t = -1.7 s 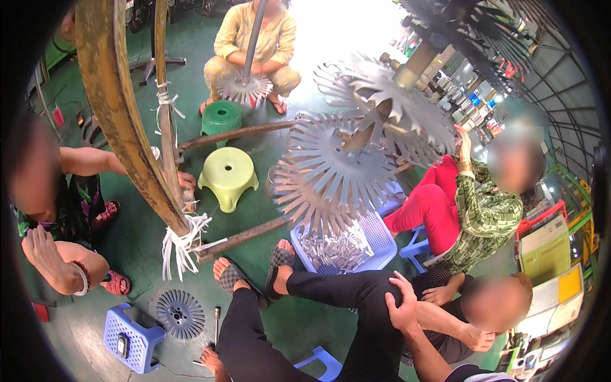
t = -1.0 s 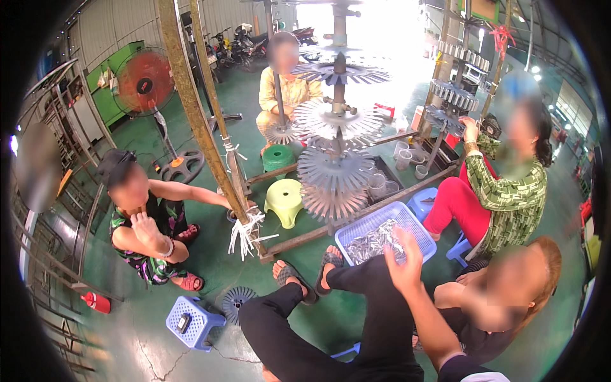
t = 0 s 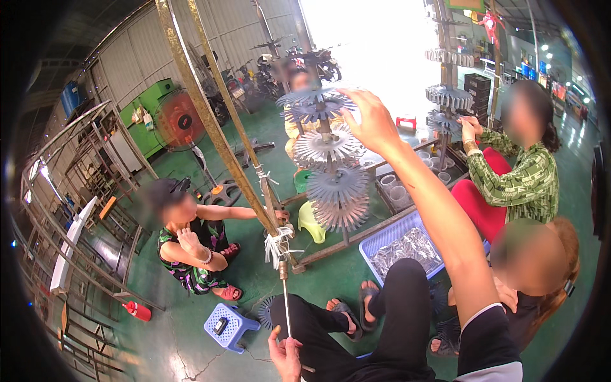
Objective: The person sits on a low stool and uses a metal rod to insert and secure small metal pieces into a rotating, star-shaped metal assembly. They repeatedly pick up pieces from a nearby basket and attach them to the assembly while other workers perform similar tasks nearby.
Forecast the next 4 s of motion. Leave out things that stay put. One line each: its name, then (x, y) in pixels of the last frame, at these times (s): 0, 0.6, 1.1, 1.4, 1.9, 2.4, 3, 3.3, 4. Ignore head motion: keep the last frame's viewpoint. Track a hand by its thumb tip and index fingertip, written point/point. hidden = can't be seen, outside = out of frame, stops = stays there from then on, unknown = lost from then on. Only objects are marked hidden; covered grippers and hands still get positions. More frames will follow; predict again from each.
metal T-handle socket wrench: (287, 315) (294, 316) (286, 261) (286, 243) (298, 203) (312, 178) (317, 177) (302, 179) (284, 182)
metal pole rack with star-shaped slotted discs: (327, 139) (336, 142) (345, 140) (349, 138) (343, 133) (335, 139) (328, 141) (330, 143) (333, 145)
left hand: (289, 340)/(279, 328) (285, 325)/(287, 319) (273, 290)/(267, 279) (273, 275)/(260, 263) (285, 242)/(278, 228) (303, 208)/(300, 196) (306, 213)/(305, 205) (292, 209)/(290, 203) (262, 221)/(260, 218)
right hand: (346, 110)/(346, 92) (351, 164)/(356, 148) (343, 131)/(350, 119) (332, 126)/(343, 119) (337, 124)/(335, 124) (333, 128)/(333, 125) (333, 130)/(326, 125) (331, 134)/(325, 125) (324, 135)/(321, 128)

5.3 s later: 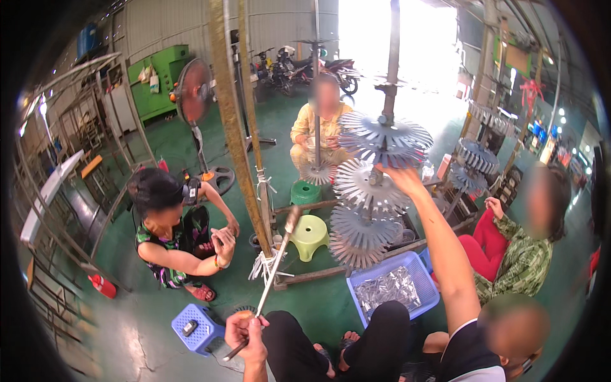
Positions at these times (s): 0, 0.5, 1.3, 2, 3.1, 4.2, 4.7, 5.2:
metal T-handle socket wrench: (272, 275) (339, 175) (341, 154) (347, 158) (341, 166) (379, 185) (372, 182) (364, 179)
metal pole rack with star-shaped slotted discs: (376, 178) (361, 175) (368, 172) (343, 161) stops
left hand: (255, 319)/(250, 313) (303, 223)/(299, 200) (315, 157)/(322, 149) (321, 161)/(332, 152) (307, 185)/(312, 170) (354, 193)/(380, 177) (292, 194)/(313, 177) (283, 191)/(285, 183)
right hand: (376, 172)/(379, 161) (374, 165)/(371, 162) (377, 167)/(377, 158) (435, 279)/(414, 251) (384, 156)/(393, 138) (413, 155)/(404, 146) (388, 242)/(401, 227) (367, 233)/(393, 228)

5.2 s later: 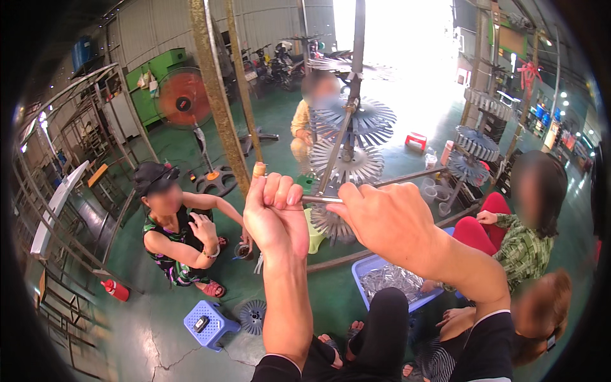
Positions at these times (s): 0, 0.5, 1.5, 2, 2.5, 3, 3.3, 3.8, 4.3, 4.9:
metal T-handle socket wrench: (331, 160) (311, 158) (310, 152) (301, 126) (271, 124) (291, 150) (311, 182) (342, 180) (333, 190) (331, 173)
left hand: (261, 176)/(261, 169) (244, 171)/(243, 168) (244, 176)/(251, 167) (222, 179)/(211, 186) (203, 171)/(191, 180) (226, 187)/(224, 177) (249, 192)/(245, 190) (247, 192)/(253, 186) (244, 194)/(249, 199) (250, 177)/(254, 183)
right hand: (336, 211)/(363, 206) (308, 207)/(332, 207) (312, 224)/(325, 220) (441, 338)/(443, 335) (448, 335)/(458, 331) (397, 295)/(397, 283) (426, 280)/(437, 241) (353, 240)/(364, 222) (354, 253)/(354, 245) (317, 231)/(331, 236)

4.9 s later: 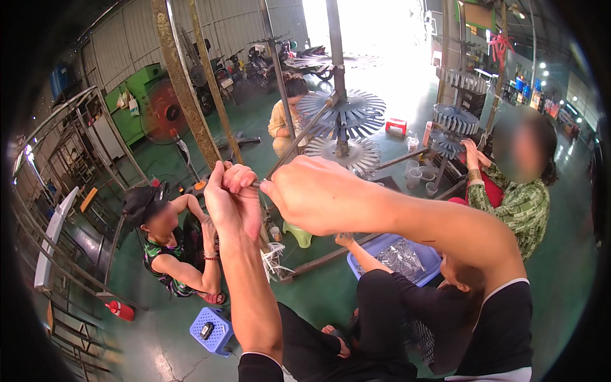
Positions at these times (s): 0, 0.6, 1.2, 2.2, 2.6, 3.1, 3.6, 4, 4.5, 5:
metal T-handle socket wrench: (292, 145) (283, 147) (285, 140) (286, 137) (262, 151) (297, 289) (316, 219) (323, 195) (326, 172) (339, 180)
left hand: (219, 162)/(223, 167) (216, 151)/(212, 161) (221, 147)/(211, 155) (223, 138)/(219, 134) (224, 162)/(237, 151) (271, 330)/(277, 312) (304, 253)/(305, 235) (307, 237)/(313, 211) (306, 200)/(307, 185) (317, 215)/(336, 198)
right hand: (283, 200)/(299, 204) (254, 193)/(269, 210) (242, 187)/(257, 209) (245, 185)/(255, 200) (270, 203)/(282, 212) (383, 212)/(378, 207) (352, 164)/(357, 150) (338, 145)/(346, 135) (347, 140)/(343, 135) (353, 137)/(348, 130)

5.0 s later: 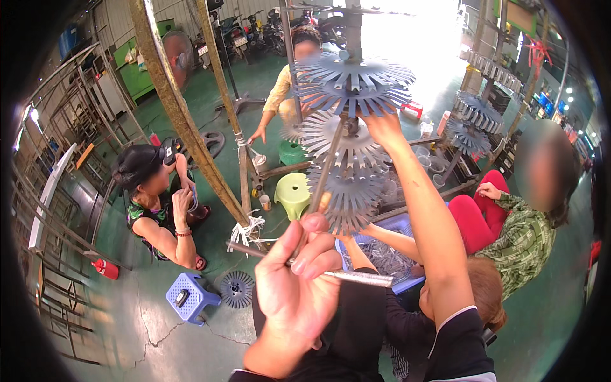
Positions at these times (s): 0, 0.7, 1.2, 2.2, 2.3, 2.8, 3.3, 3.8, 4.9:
metal T-handle socket wrench: (324, 177) (301, 210) (286, 223) (288, 232) (290, 232) (295, 219) (299, 188) (299, 197) (294, 196)
left hand: (286, 221)/(315, 201) (263, 268)/(286, 238) (249, 293)/(267, 261) (250, 303)/(267, 266) (252, 301)/(269, 265) (282, 275)/(277, 237) (268, 255)/(272, 209) (259, 239)/(281, 213) (263, 243)/(285, 202)
right hand: (360, 115)/(355, 105) (374, 101)/(370, 92) (364, 107)/(364, 97) (365, 123)/(352, 116) (363, 121)/(350, 115) (351, 123)/(344, 116) (347, 120)/(351, 114) (347, 113)/(345, 103) (338, 109)/(339, 99)

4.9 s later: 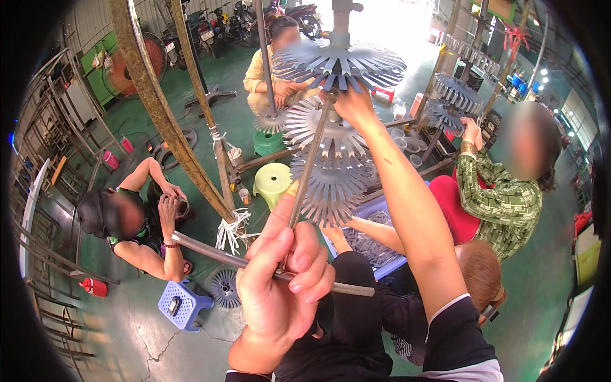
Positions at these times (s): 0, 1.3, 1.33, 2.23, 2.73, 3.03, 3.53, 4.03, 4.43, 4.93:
metal T-handle socket wrench: (306, 175) (288, 182) (290, 179) (318, 173) (310, 177) (309, 174) (305, 171) (293, 157) (284, 173) (272, 182)
left hand: (280, 231)/(294, 184) (264, 240)/(282, 194) (265, 240)/(284, 195) (301, 239)/(306, 191) (294, 239)/(301, 193) (293, 235)/(293, 187) (292, 223)/(285, 180) (274, 228)/(274, 182) (275, 245)/(270, 194) (269, 251)/(261, 197)

